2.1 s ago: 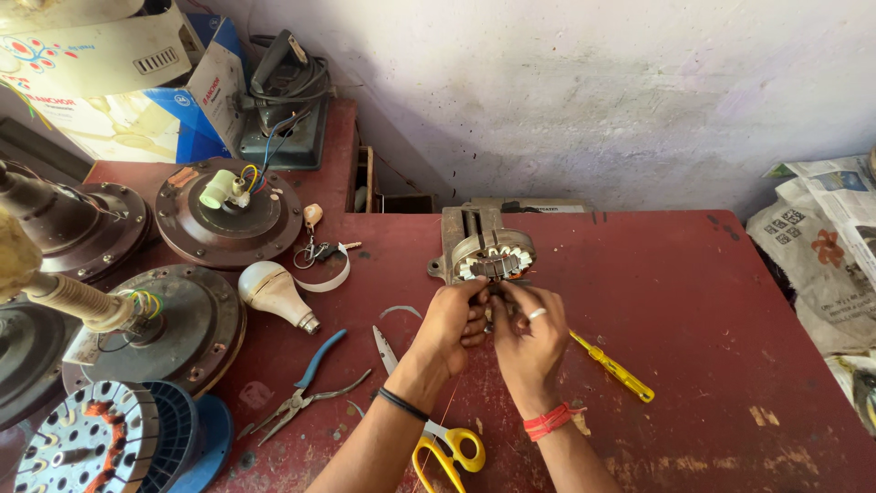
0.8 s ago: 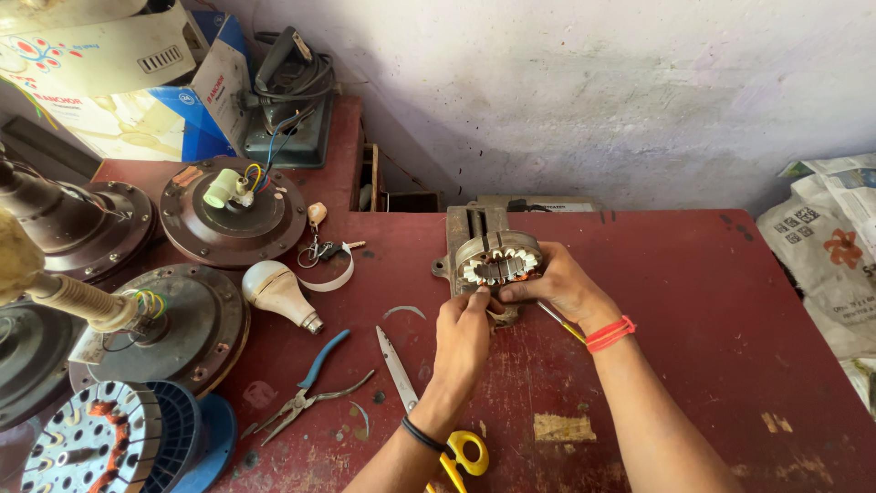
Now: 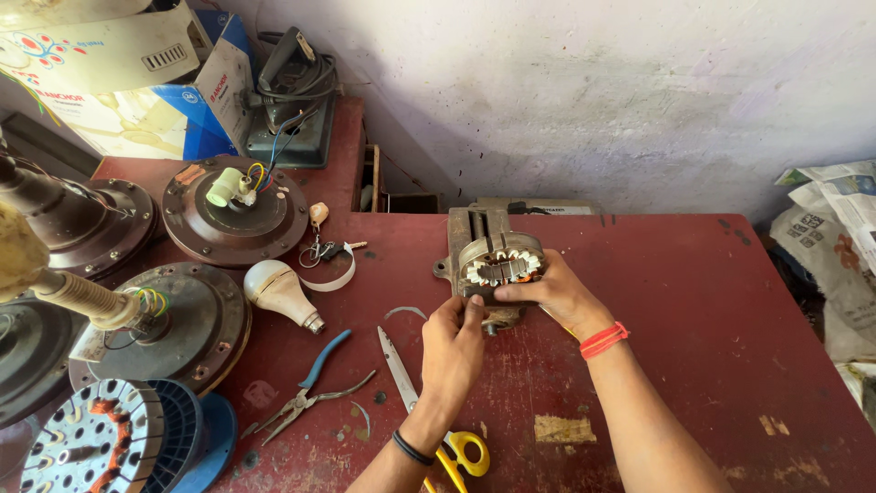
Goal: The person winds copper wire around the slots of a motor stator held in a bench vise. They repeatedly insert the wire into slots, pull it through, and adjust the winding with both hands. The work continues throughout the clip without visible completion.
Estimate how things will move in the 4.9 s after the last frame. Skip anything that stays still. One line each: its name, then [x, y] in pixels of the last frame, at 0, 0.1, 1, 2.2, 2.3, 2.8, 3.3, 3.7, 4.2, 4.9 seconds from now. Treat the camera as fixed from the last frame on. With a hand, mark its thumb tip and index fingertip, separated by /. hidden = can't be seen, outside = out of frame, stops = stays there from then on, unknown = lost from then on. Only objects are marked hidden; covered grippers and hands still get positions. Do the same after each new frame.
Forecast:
left hand: [476, 295]/[484, 317] [479, 295]/[485, 316] [476, 289]/[486, 314] [496, 293]/[474, 240] [489, 290]/[477, 250] [490, 284]/[479, 259] [486, 290]/[481, 261] [485, 288]/[480, 258] [486, 282]/[483, 254] [494, 276]/[489, 246]
right hand: [501, 295]/[494, 264] [506, 291]/[496, 262] [495, 294]/[489, 266] [502, 293]/[495, 269] [502, 294]/[495, 270] [507, 288]/[503, 270] [506, 290]/[503, 266] [510, 288]/[505, 271] [504, 287]/[501, 266] [516, 279]/[509, 239]

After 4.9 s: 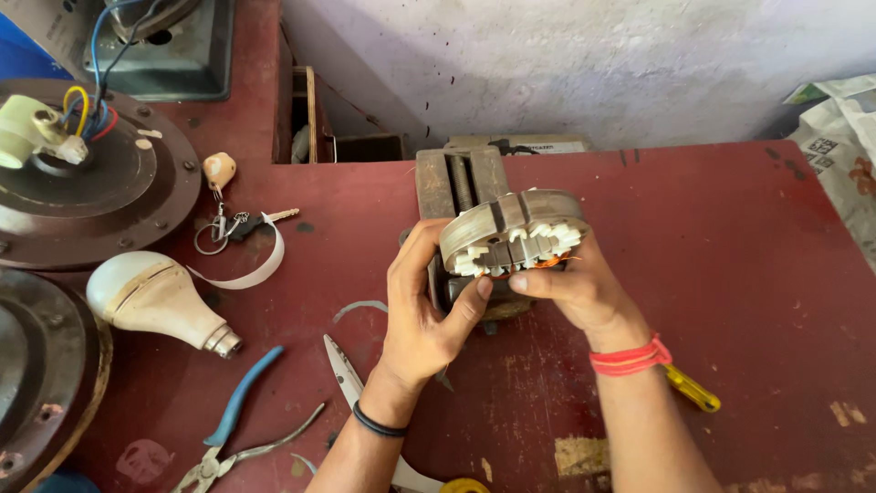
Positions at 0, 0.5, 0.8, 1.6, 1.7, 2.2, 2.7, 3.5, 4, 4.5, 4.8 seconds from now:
thin copper wire: hidden [457, 372] [443, 373] [417, 421] [409, 437] [469, 330] [461, 362] [473, 364] [476, 334] [484, 329] [473, 324]
left hand: [488, 278]/[477, 232] [477, 288]/[472, 237] [471, 290]/[469, 239] [459, 359]/[435, 358] [465, 360]/[434, 364] [452, 384]/[442, 389] [480, 489]/[452, 480] [472, 457]/[447, 456] [476, 408]/[469, 386] [476, 343]/[458, 361] [452, 348]/[447, 357]
right hand: [521, 281]/[505, 222] [514, 284]/[505, 228] [503, 297]/[495, 235] [485, 319]/[480, 263] [487, 315]/[487, 247] [484, 316]/[483, 256] [483, 314]/[481, 264] [600, 259]/[600, 241] [497, 361]/[482, 339] [503, 333]/[508, 341] [498, 328]/[517, 345]

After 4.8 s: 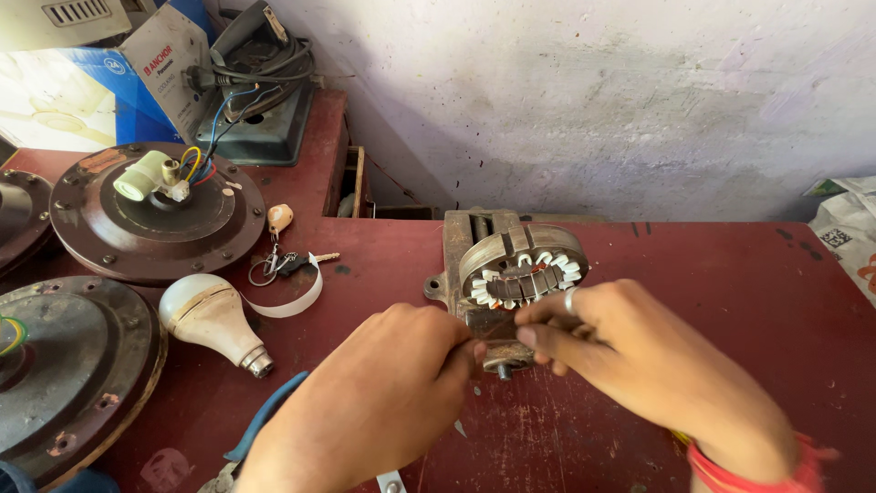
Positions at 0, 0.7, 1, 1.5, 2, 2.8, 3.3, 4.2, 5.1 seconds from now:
thin copper wire: [495, 329] [495, 329] [528, 323] [504, 425] [531, 434] [503, 338] [487, 329] [464, 452] [452, 445]
left hand: [473, 351]/[466, 362] [472, 325]/[446, 363] [497, 320]/[478, 354] [501, 302]/[503, 363] [522, 310]/[513, 343] [507, 372]/[479, 397] [488, 344]/[465, 379] [489, 340]/[464, 376] [510, 323]/[485, 248]
right hand: [522, 336]/[540, 357] [582, 335]/[590, 291] [618, 292]/[654, 226] [542, 341]/[517, 262] [537, 329]/[520, 260] [531, 323]/[521, 258] [526, 318]/[515, 255] [515, 326]/[512, 255] [526, 321]/[512, 259]

